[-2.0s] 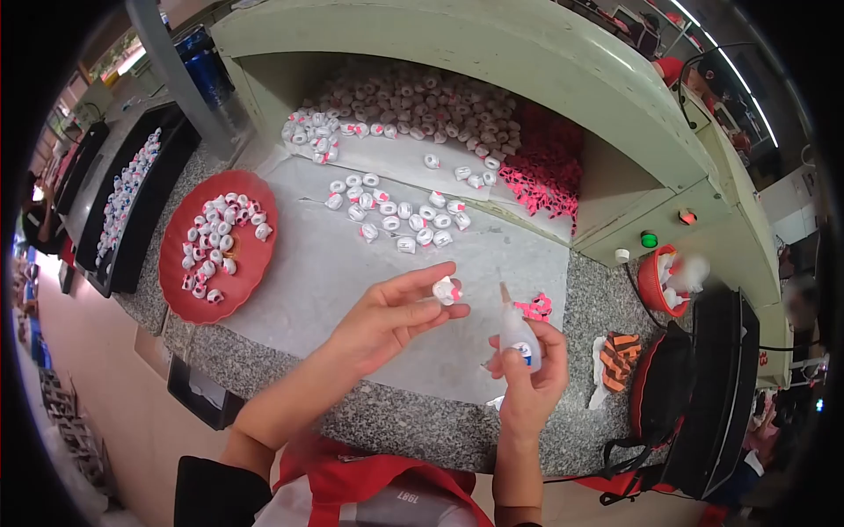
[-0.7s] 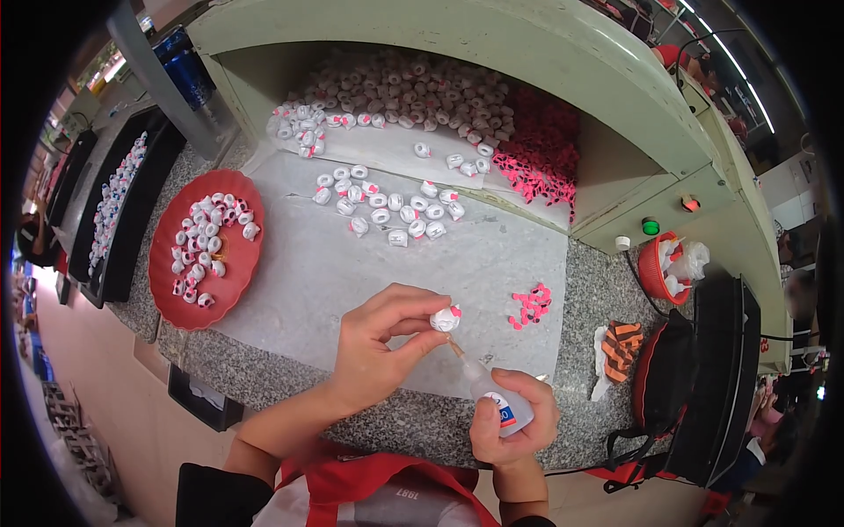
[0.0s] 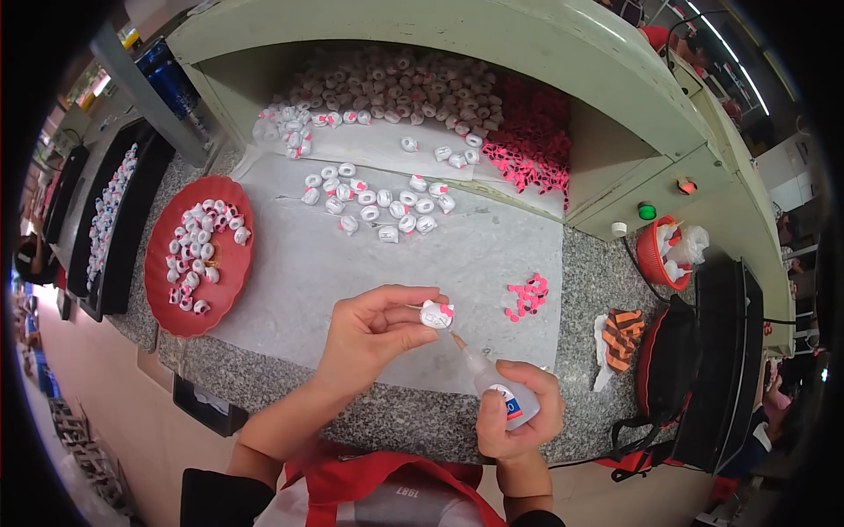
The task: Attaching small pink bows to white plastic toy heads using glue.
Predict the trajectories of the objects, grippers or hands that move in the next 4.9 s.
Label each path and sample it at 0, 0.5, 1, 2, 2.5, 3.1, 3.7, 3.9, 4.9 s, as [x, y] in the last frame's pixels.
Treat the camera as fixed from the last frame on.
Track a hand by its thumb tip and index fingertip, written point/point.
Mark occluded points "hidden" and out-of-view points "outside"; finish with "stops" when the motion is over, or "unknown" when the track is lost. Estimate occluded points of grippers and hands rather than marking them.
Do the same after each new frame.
clear glue bottle: [504, 394] [503, 397] [502, 392] [546, 327] [510, 340] [506, 347] [511, 352] [510, 347] [470, 330]
white plastic toy head: [437, 314] [434, 311] [434, 314] [448, 317] [455, 319] [455, 328] [461, 330] [458, 338] hidden
small pink and black bow: hidden hidden hidden [495, 312] [464, 320] [463, 332] [457, 325] hidden hidden
left hand: [429, 337]/[433, 293] [427, 332]/[429, 287] [431, 334]/[435, 293] [443, 336]/[447, 299] [444, 339]/[451, 304] [444, 339]/[456, 315] [446, 342]/[440, 299] [447, 356]/[447, 330] [313, 240]/[300, 218]
right hand: [482, 394]/[506, 365] [484, 397]/[503, 368] [484, 390]/[503, 364] [499, 318]/[507, 309] [459, 331]/[475, 321] [460, 343]/[468, 325] [461, 343]/[476, 320] [462, 346]/[474, 326] [446, 333]/[461, 310]

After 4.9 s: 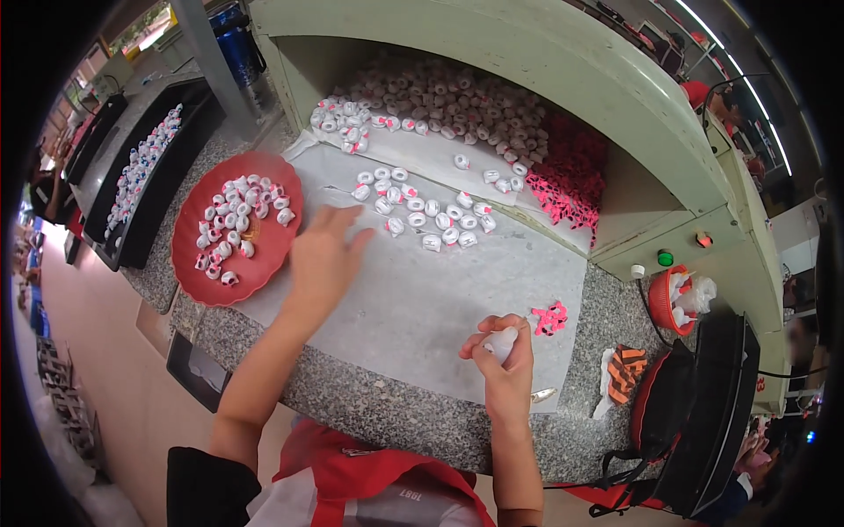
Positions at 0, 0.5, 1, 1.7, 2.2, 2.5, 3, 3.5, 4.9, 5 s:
clear glue bottle: [501, 344] [547, 361] [537, 401] [532, 399] [535, 398] [532, 399] [538, 402] [538, 404] [539, 364] [535, 365]
white plastic toy head: [394, 227] [484, 312] [482, 319] [484, 324] [484, 322] [486, 323] [490, 324] [491, 322] [505, 334] [508, 335]
left hand: [365, 233]/[356, 210] [468, 303]/[487, 296] [477, 334]/[483, 298] [473, 339]/[485, 308] [476, 339]/[486, 307] [476, 339]/[486, 307] [478, 343]/[486, 306] [478, 342]/[485, 303] [482, 348]/[498, 322] [484, 350]/[500, 324]
right hand: [478, 344]/[495, 324] [532, 364]/[552, 342] [526, 401]/[543, 377] [519, 394]/[536, 374] [524, 392]/[539, 376] [520, 390]/[543, 373] [523, 394]/[545, 375] [522, 395]/[543, 378] [504, 347]/[512, 344] [501, 347]/[510, 345]

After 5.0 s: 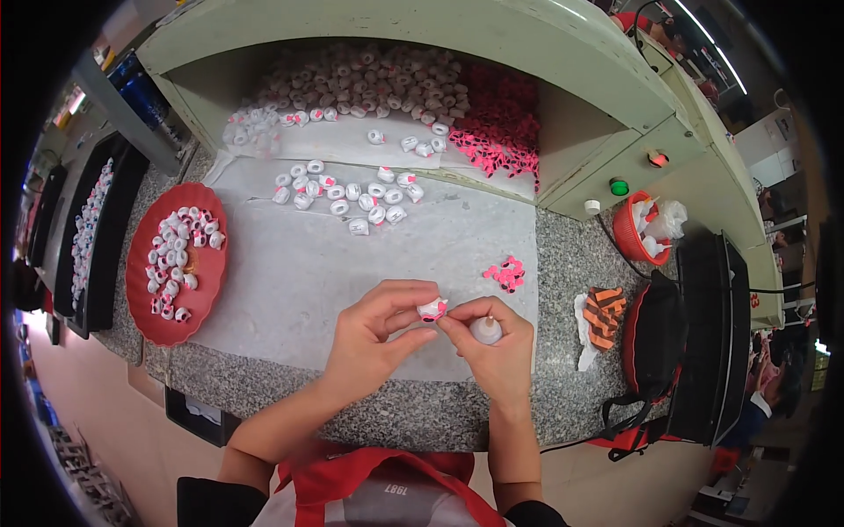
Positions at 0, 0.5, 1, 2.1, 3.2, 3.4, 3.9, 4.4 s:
clear glue bottle: [487, 331] [480, 337] [485, 337] [494, 325] [470, 314] [484, 319] [494, 374] [489, 372]
white plastic toy head: [431, 310] [429, 309] [434, 311] [439, 324] [211, 260] stops
white plastic toy head: [359, 227] [359, 227] [359, 227] [359, 227] [370, 235] [402, 285] [409, 302] [412, 309]
left hand: [425, 328]/[432, 296] [421, 325]/[428, 296] [422, 325]/[428, 300] [427, 343]/[424, 314] [372, 242]/[372, 222] [380, 270]/[407, 256] [408, 325]/[408, 279] [407, 327]/[411, 289]
right hand: [444, 320]/[454, 315] [439, 324]/[445, 309] [439, 324]/[451, 304] [445, 329]/[459, 316] [442, 318]/[462, 293] [474, 326]/[490, 302] [483, 375]/[497, 347] [474, 370]/[493, 342]

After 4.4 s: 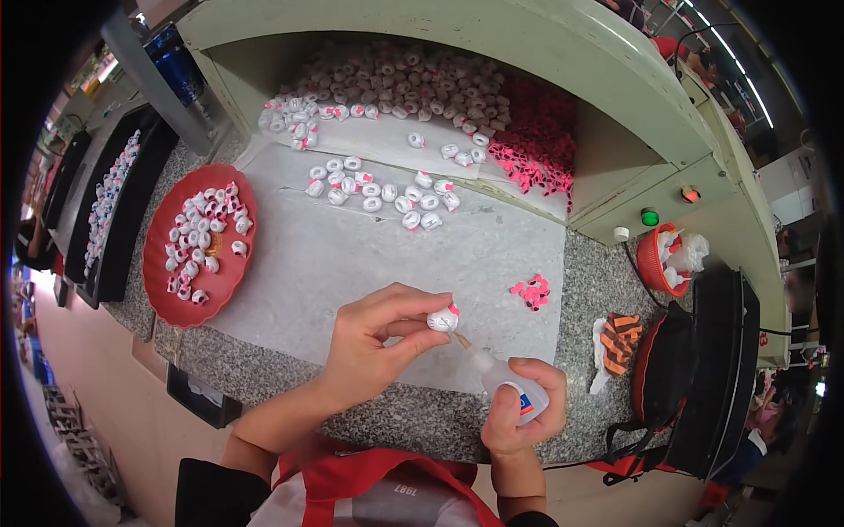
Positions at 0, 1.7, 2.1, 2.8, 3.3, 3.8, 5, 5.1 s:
clear glue bottle: [513, 389] hidden [517, 395] [515, 394] [563, 351] [527, 295] [507, 353] [500, 357]

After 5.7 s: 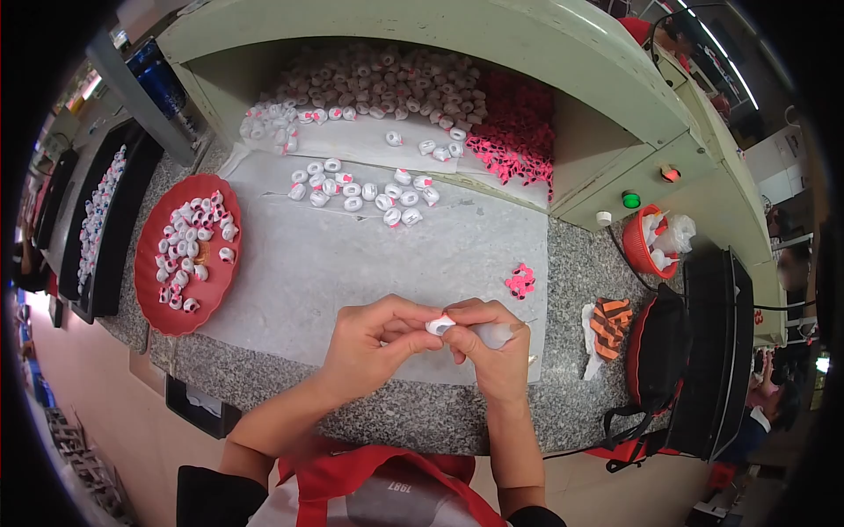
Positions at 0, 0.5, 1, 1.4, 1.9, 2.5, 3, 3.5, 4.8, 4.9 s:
clear glue bottle: [493, 335] [465, 330] [496, 315] [509, 371] [494, 377] [487, 383] [496, 379] [499, 377] [549, 310] [540, 306]
white plastic toy head: [392, 216] [392, 216] [421, 296] [419, 302] [425, 307] [422, 305] [423, 302] [421, 301] [428, 303] [433, 305]
left hand: [428, 337]/[429, 316] [315, 237]/[309, 216] [410, 300]/[430, 265] [419, 318]/[425, 280] [423, 325]/[421, 290] [419, 323]/[422, 293] [417, 320]/[419, 285] [418, 321]/[416, 285] [427, 321]/[430, 285] [429, 323]/[432, 287]
right hand: [446, 329]/[458, 319] [431, 324]/[446, 300] [484, 321]/[505, 294] [500, 369]/[515, 341] [476, 377]/[495, 351] [469, 379]/[486, 354] [476, 370]/[498, 347] [480, 370]/[500, 347] [522, 308]/[529, 300] [516, 309]/[523, 302]

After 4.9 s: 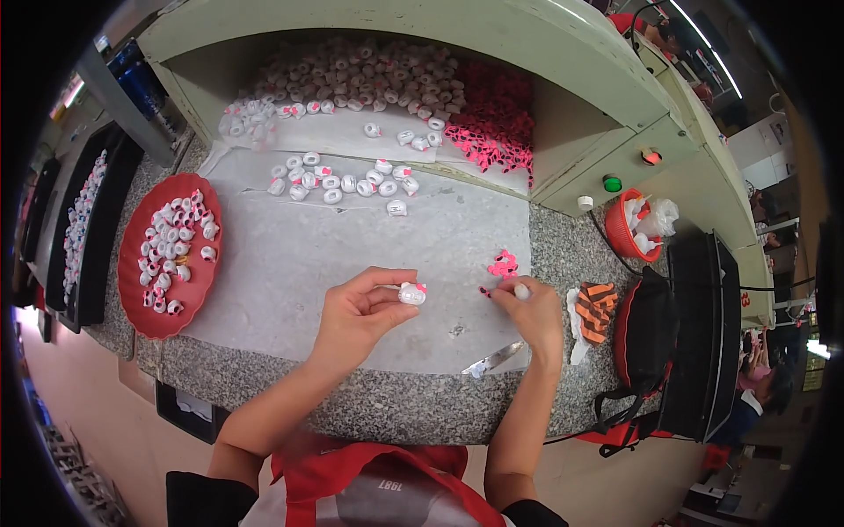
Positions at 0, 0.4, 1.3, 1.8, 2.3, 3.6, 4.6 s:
clear glue bottle: [522, 291] [475, 330] [474, 325] [473, 323] [470, 331] [460, 306] [484, 362]
white plastic toy head: [413, 294] [414, 294] [422, 305] [421, 302] [425, 306] hidden hidden
white plastic toy head: [332, 196] [332, 196] [332, 196] [332, 196] [332, 196] hidden [406, 286]
small pink and black bow: [485, 291] [424, 316] [429, 309] [427, 306] [430, 311] hidden hidden
left hand: [409, 312]/[411, 275] [407, 310]/[413, 277] [413, 315]/[423, 293] [412, 313]/[416, 287] [410, 311]/[414, 287] [317, 209]/[310, 191] [409, 306]/[403, 268]
right hand: [498, 295]/[506, 288] [436, 325]/[444, 316] [429, 317]/[439, 306] [426, 318]/[436, 295] [430, 319]/[439, 295] [431, 311]/[448, 281] [461, 360]/[484, 333]

